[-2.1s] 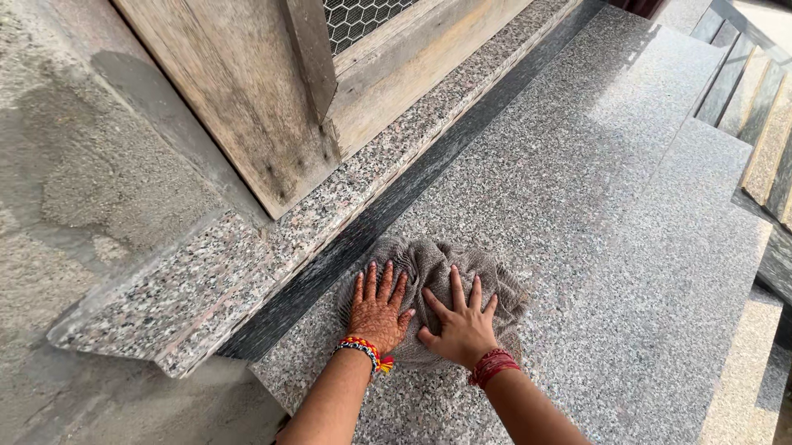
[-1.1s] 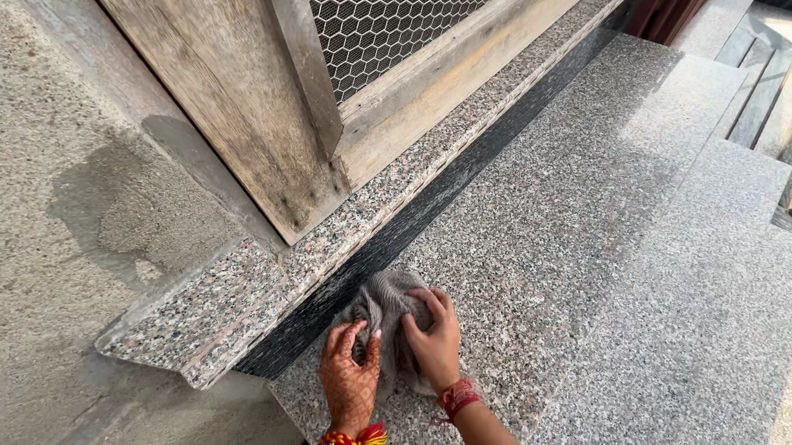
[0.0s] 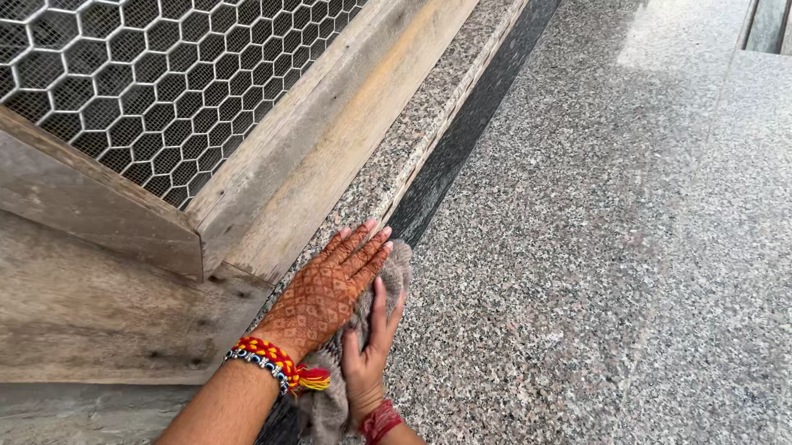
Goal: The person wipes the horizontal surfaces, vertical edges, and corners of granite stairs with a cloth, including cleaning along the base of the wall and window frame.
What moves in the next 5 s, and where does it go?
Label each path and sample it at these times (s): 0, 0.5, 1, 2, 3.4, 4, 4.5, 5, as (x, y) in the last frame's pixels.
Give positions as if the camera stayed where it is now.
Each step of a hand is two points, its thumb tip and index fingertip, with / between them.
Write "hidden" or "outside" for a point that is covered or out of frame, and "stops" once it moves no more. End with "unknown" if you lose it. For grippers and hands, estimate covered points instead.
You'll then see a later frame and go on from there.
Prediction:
gray-brown cleaning cloth: (365, 319) (426, 223) (338, 370) (358, 351) (381, 347) (376, 355) (421, 444) outside
left hand: (359, 287)/(388, 240) (356, 274)/(396, 232) (367, 274)/(397, 230) (381, 263)/(399, 220) (374, 261)/(394, 219) (373, 258)/(396, 216) (382, 392)/(373, 342) outside
right hand: (352, 328)/(380, 278) (440, 203)/(455, 179) (305, 415)/(331, 356) (330, 376)/(348, 319) (343, 341)/(378, 271) (345, 402)/(342, 326) outside outside/(474, 420)

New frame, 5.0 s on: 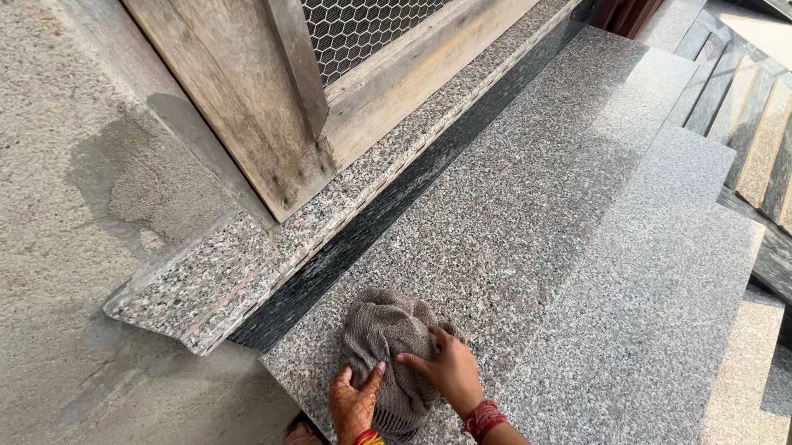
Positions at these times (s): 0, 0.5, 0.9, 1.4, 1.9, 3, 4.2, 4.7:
gray-brown cleaning cloth: (394, 356) (407, 325) (420, 364) (423, 345) (437, 297) (505, 189) (453, 257) (418, 317)
left hand: (381, 365)/(340, 363) (342, 281)/(344, 296) (362, 354)/(352, 354) (395, 383)/(393, 344) (407, 325)/(407, 292) (487, 203)/(489, 181) (430, 282)/(432, 254) (394, 355)/(396, 319)
right hand: (402, 358)/(434, 325) (449, 298)/(465, 292) (454, 373)/(460, 347) (406, 380)/(418, 340) (413, 325)/(428, 287) (493, 203)/(507, 179) (438, 283)/(450, 253) (404, 356)/(416, 316)

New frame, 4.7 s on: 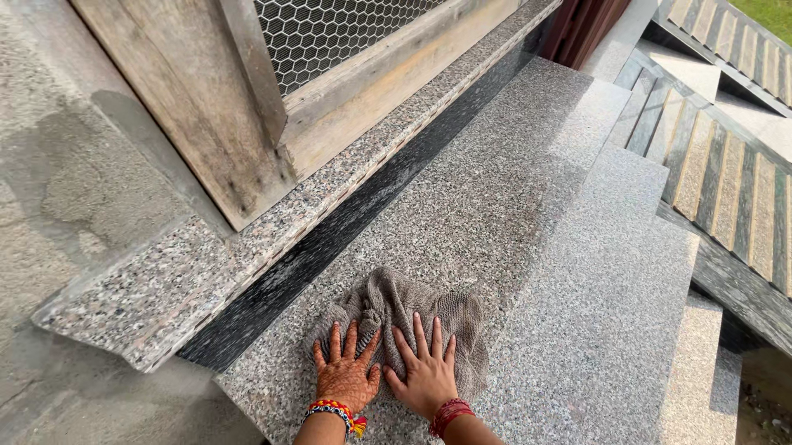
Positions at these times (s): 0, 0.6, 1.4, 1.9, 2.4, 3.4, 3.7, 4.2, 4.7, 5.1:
gray-brown cleaning cloth: (400, 328) (368, 367) (372, 305) (379, 296) (337, 387) (80, 318) (132, 297) (233, 240) (139, 324) (162, 298)
left hand: (377, 367)/(377, 330) (350, 414)/(347, 377) (351, 342)/(346, 308) (361, 351)/(348, 309) outside/(305, 405) (122, 390)/(58, 360) (179, 342)/(143, 314) (274, 277)/(271, 240) (152, 400)/(124, 360) (186, 351)/(176, 311)
right hand: (387, 367)/(397, 327) (350, 418)/(367, 370) (359, 344)/(367, 300) (368, 347)/(366, 295) outside/(319, 391) (126, 357)/(43, 340) (197, 317)/(153, 294) (273, 248)/(270, 221) (156, 384)/(135, 335) (210, 335)/(173, 290)

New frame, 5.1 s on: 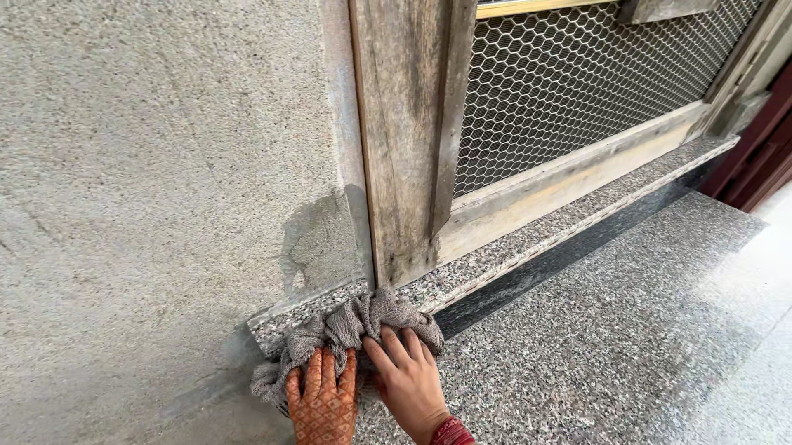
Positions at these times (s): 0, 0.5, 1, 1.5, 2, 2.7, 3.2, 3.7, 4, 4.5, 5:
gray-brown cleaning cloth: (349, 336) (404, 280) (429, 260) (397, 306) (323, 362) (411, 288) (480, 246) (527, 228) (556, 218) (560, 223) (517, 237)
left hand: (350, 383)/(350, 348) (404, 318)/(399, 297) (432, 297)/(431, 279) (393, 363)/(396, 342) (300, 417)/(305, 383) (400, 327)/(402, 296) (462, 292)/(475, 252) (518, 267)/(525, 230) (553, 257)/(560, 223) (557, 257)/(566, 225) (505, 273)/(513, 243)
right hand: (380, 378)/(368, 335) (431, 303)/(420, 273) (456, 280)/(447, 250) (418, 343)/(415, 298) (333, 418)/(323, 373) (435, 323)/(423, 284) (497, 278)/(498, 243) (537, 252)/(539, 224) (564, 243)/(571, 216) (580, 243)/(576, 227) (538, 267)/(527, 234)

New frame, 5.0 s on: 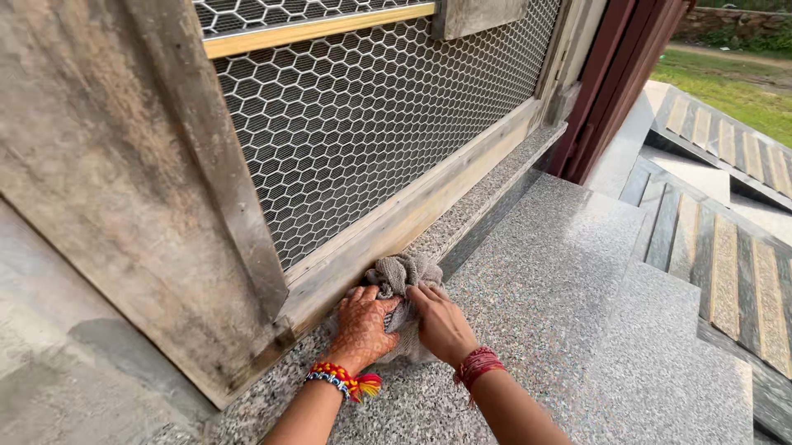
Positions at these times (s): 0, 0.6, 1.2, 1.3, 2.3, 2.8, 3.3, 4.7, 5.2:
gray-brown cleaning cloth: (400, 290) (326, 329) (362, 300) (377, 290) (371, 305) (358, 397) outside outside outside
left hand: (396, 338)/(398, 298) (325, 401)/(312, 331) (374, 339)/(359, 302) (389, 325)/(374, 289) (386, 357)/(373, 313) outside/(360, 405) outside outside outside
right hand: (430, 319)/(410, 285) (353, 355)/(320, 316) (393, 315)/(367, 289) (403, 302)/(381, 279) (390, 322)/(374, 300) (383, 434)/(372, 400) outside outside outside

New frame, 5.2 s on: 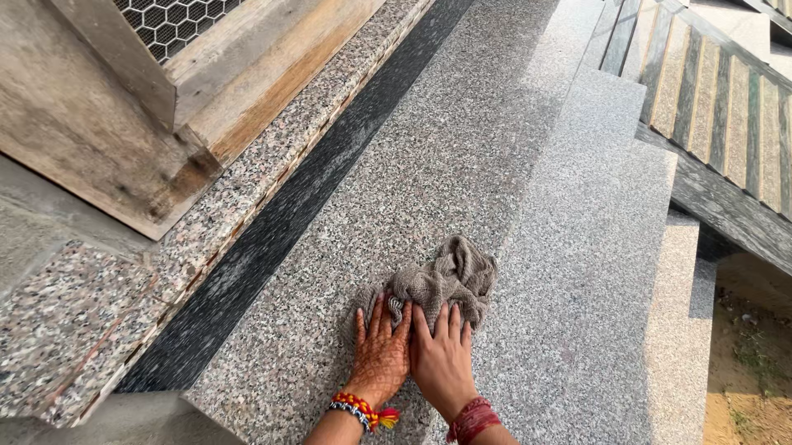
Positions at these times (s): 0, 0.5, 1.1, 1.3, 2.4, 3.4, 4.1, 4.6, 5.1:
gray-brown cleaning cloth: (431, 290) (449, 206) (468, 250) (471, 305) (502, 296) (520, 334) (521, 289) (462, 393) (498, 393)
left hand: (410, 339)/(405, 302) (429, 249)/(429, 214) (450, 298)/(453, 267) (490, 339)/(500, 312) (497, 320)/(496, 294) (521, 349)/(523, 322) (516, 299)/(518, 279) (446, 426)/(445, 394) (491, 421)/(491, 385)
right hand: (411, 334)/(421, 303) (436, 242)/(438, 214) (464, 298)/(466, 269) (500, 336)/(508, 313) (505, 314)/(511, 284) (526, 342)/(538, 315) (521, 295)/(533, 271) (464, 411)/(474, 381) (502, 405)/(518, 376)

